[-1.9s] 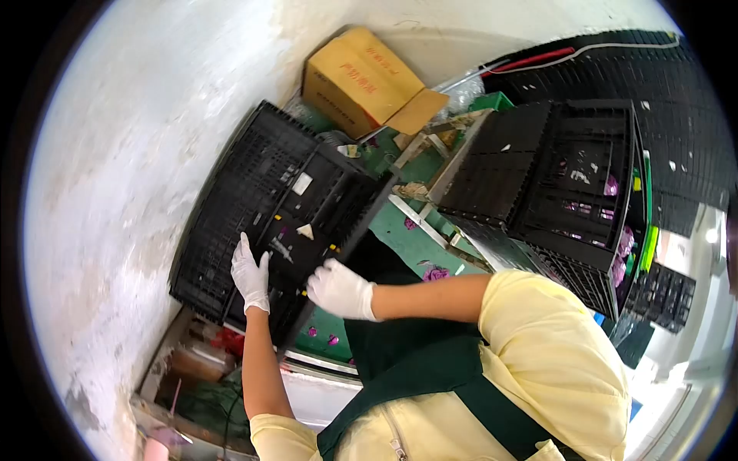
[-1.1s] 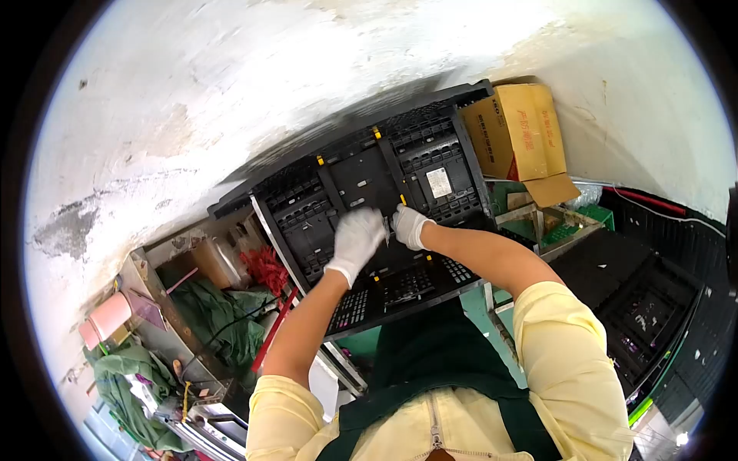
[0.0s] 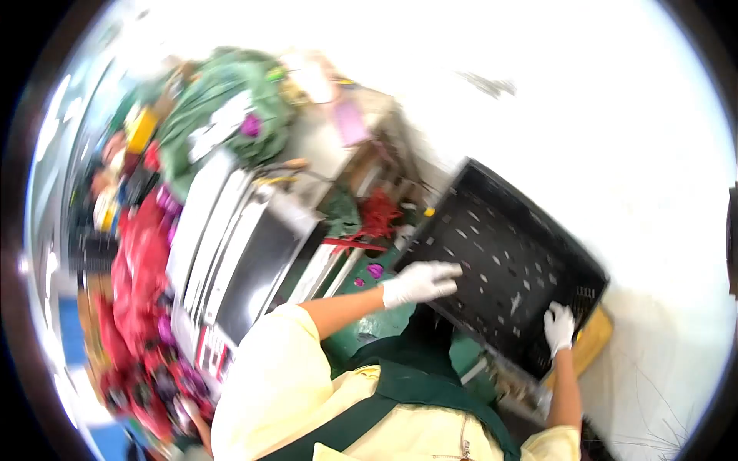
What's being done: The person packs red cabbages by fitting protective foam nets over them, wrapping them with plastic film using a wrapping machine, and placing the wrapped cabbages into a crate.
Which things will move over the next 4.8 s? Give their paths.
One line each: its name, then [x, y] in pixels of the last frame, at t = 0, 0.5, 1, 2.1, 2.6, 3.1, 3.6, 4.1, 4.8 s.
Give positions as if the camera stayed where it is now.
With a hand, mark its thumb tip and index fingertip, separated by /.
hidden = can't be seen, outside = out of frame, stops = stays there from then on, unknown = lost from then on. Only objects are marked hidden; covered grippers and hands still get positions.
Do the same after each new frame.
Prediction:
black folding plastic crate: [504, 267] [506, 242] stops
red cabbage: hidden [179, 235] [179, 235] [179, 235] [179, 235] [183, 232] [184, 232] [145, 281] [164, 323]
left hand: [452, 288]/[457, 271] [314, 363]/[315, 343] [178, 339]/[178, 331] [149, 271]/[154, 266] [171, 236]/[161, 223] [187, 235]/[172, 221] [188, 231]/[173, 224] [139, 272]/[133, 276] [155, 319]/[150, 320]
right hand: [547, 314]/[552, 306] [347, 282]/[341, 273] [292, 218]/[290, 206] [286, 196]/[280, 171] [290, 195]/[284, 171] [291, 196]/[286, 175] [300, 197]/[298, 181] [265, 138]/[265, 133] [185, 142]/[187, 136]

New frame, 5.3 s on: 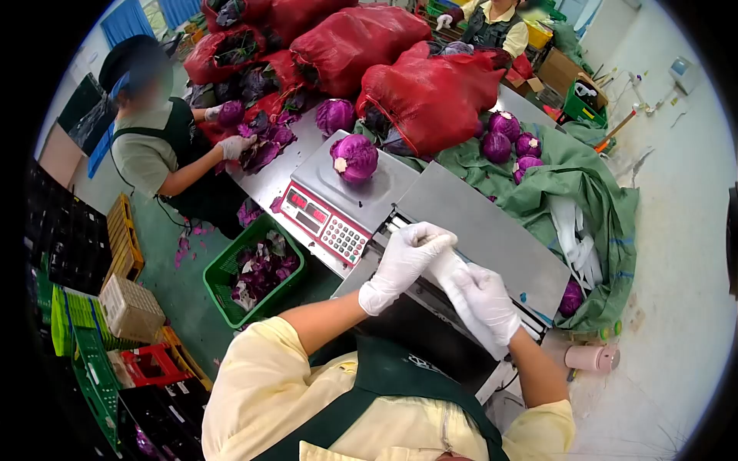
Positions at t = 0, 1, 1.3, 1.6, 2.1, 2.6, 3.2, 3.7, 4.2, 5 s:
red cabbage: [354, 159] [354, 159] [339, 180] [317, 205] [381, 326] [505, 244] [508, 257] [508, 257] [512, 256] [447, 353]
white foam net sleeve: [459, 288] [327, 206] [343, 173] [324, 203] [385, 327] [503, 245] [510, 260] [510, 260] [513, 258] [448, 353]
clear plastic film sheet: hidden hidden hidden hidden hidden hidden hidden [481, 293] [524, 251] [433, 337]
left hand: [444, 243]/[449, 228] [302, 187]/[308, 189] [318, 174]/[316, 175] [291, 168]/[322, 178] [363, 254]/[392, 254] [509, 214]/[511, 212] [486, 235]/[493, 221] [436, 261]/[448, 262] [496, 276]/[529, 230] [392, 334]/[390, 327]
right hand: [458, 273]/[457, 276] [348, 210]/[362, 197] [357, 156]/[348, 157] [346, 171]/[338, 173] [435, 304]/[413, 296] [531, 236]/[521, 226] [546, 252]/[539, 247] [521, 323]/[523, 319] [538, 265]/[545, 240] [477, 389]/[462, 379]

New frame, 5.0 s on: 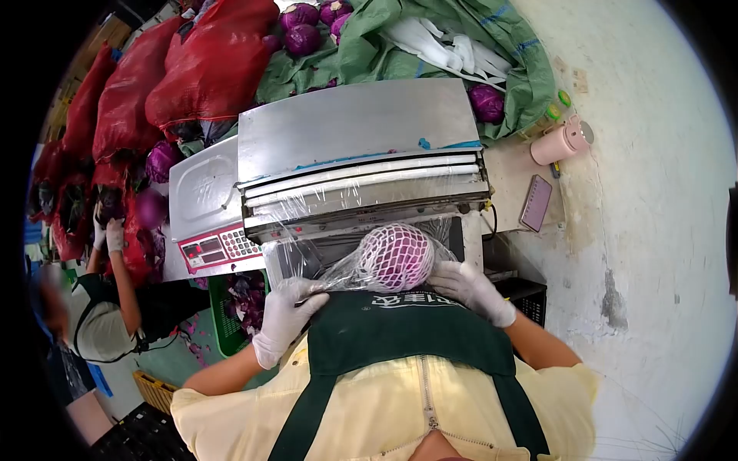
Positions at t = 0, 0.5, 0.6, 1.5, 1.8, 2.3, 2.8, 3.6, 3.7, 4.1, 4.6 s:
red cabbage: [395, 257] [419, 298] [422, 299] [359, 357] [343, 370] [480, 352] [503, 308] [488, 321] hidden hidden hidden
red cabbage: [150, 209] [150, 209] [150, 209] [150, 209] [150, 209] [150, 209] [150, 209] [150, 209] [150, 209] [147, 210] [182, 181]
white foam net sleeve: [395, 257] [419, 298] [422, 299] [361, 357] [344, 371] [480, 352] [503, 308] [488, 321] hidden hidden hidden
clear plastic film sheet: [369, 256] [398, 304] [413, 301] [360, 354] [343, 367] [479, 352] [504, 308] [488, 321] hidden hidden hidden
left hand: [320, 295]/[317, 287] [326, 302]/[336, 314] [373, 294]/[379, 304] [333, 311]/[365, 335] [318, 372]/[348, 325] [475, 324]/[478, 294] [483, 310]/[472, 301] [172, 234]/[156, 226] [154, 218]/[128, 221] [143, 201]/[131, 210] [181, 174]/[165, 172]
right hand: [450, 272]/[430, 271] [479, 277]/[468, 294] [444, 282]/[444, 289] [352, 282]/[352, 287] [321, 335]/[309, 324] [498, 377]/[512, 339] [514, 306]/[523, 310] [478, 250]/[484, 246] [481, 246]/[489, 246] [486, 243]/[491, 241] [500, 213]/[510, 206]

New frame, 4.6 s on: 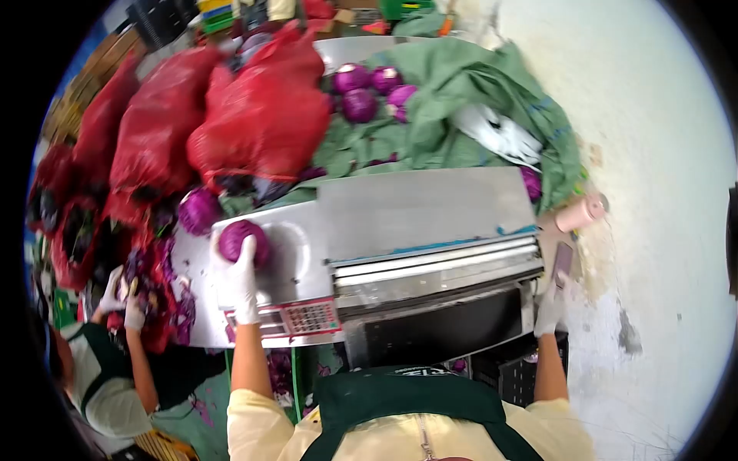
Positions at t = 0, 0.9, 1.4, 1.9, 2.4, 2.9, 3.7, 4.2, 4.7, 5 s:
red cabbage: [243, 244] [243, 220] [243, 220] [243, 220] [243, 220] [257, 287] [448, 367] [492, 317] [454, 211] [451, 214]
white foam net sleeve: hidden [475, 275] [460, 303] [385, 356] [243, 210] [272, 275] [452, 363] [483, 313] [453, 216] [450, 219]
left hand: [248, 238]/[222, 231] [464, 294]/[458, 255] [420, 328]/[395, 311] [310, 320]/[303, 319] [195, 231]/[204, 240] [212, 273]/[248, 258] [412, 317]/[435, 313] [449, 298]/[452, 273] [443, 179]/[447, 183] [435, 184]/[422, 181]
right hand: [552, 282]/[559, 275] [505, 277]/[501, 268] [446, 282]/[435, 282] [332, 303]/[320, 291] [245, 173]/[262, 179] [262, 243]/[260, 243] [511, 377]/[491, 382] [517, 274]/[487, 281] [480, 174]/[461, 168] [471, 183]/[456, 188]

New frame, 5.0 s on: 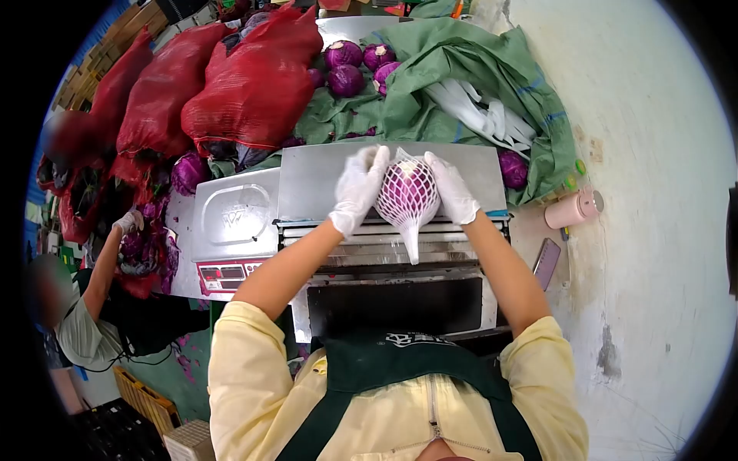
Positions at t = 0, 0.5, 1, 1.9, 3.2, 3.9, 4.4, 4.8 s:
red cabbage: [407, 188] [402, 188] [402, 188] [416, 315] [433, 384] [361, 418] [508, 391] [506, 370]
white foam net sleeve: [407, 194] [402, 191] [402, 191] [415, 314] [433, 383] [360, 417] [507, 391] [506, 370]
clear plastic film sheet: hidden [398, 257] [385, 163] [409, 305] [434, 385] [361, 419] [508, 391] [506, 371]
left hand: [383, 153]/[376, 152] [323, 248]/[345, 231] [335, 171]/[329, 128] [382, 327]/[380, 308] [420, 345]/[425, 350] [342, 367]/[373, 384] [463, 377]/[460, 374] [461, 366]/[456, 364]
right hand: [426, 156]/[412, 161] [473, 243]/[460, 237] [485, 126]/[479, 115] [459, 319]/[441, 322] [436, 333]/[451, 339] [384, 367]/[383, 359] [522, 394]/[512, 386] [516, 369]/[515, 375]

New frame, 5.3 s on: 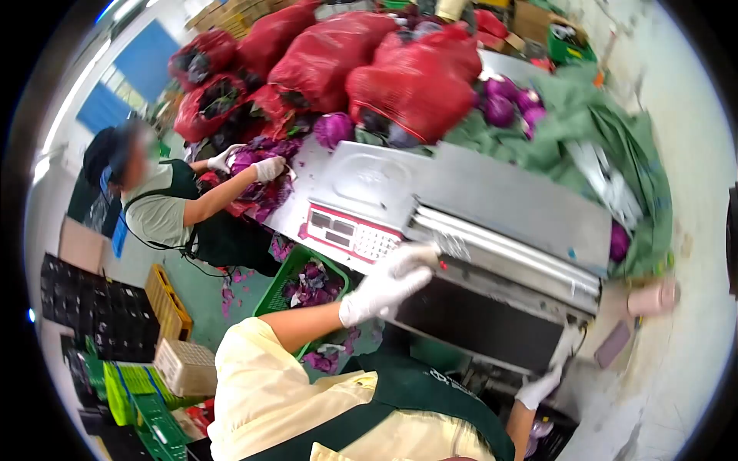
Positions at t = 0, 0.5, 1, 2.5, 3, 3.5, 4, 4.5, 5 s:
large red cabbage: [333, 130] [333, 123] [320, 126] [359, 161] [358, 160] [358, 160] [358, 160] [358, 160] [350, 195]
white foam net sleeve: hidden hidden hidden [616, 151] [486, 255] [434, 269] [406, 217] [352, 140] [354, 190]
left hand: [425, 271]/[432, 250] [343, 115]/[312, 113] [292, 116]/[319, 120] [350, 146]/[333, 145] [457, 221]/[458, 230] [395, 207]/[397, 203] [347, 180]/[352, 183] [309, 145]/[310, 150] [321, 177]/[348, 178]
right hand: [562, 366]/[558, 359] [571, 370]/[563, 362] [569, 372]/[561, 361] [622, 165]/[626, 167] [482, 226]/[483, 231] [428, 220]/[419, 228] [397, 181]/[393, 183] [378, 108]/[385, 118] [382, 158]/[374, 163]

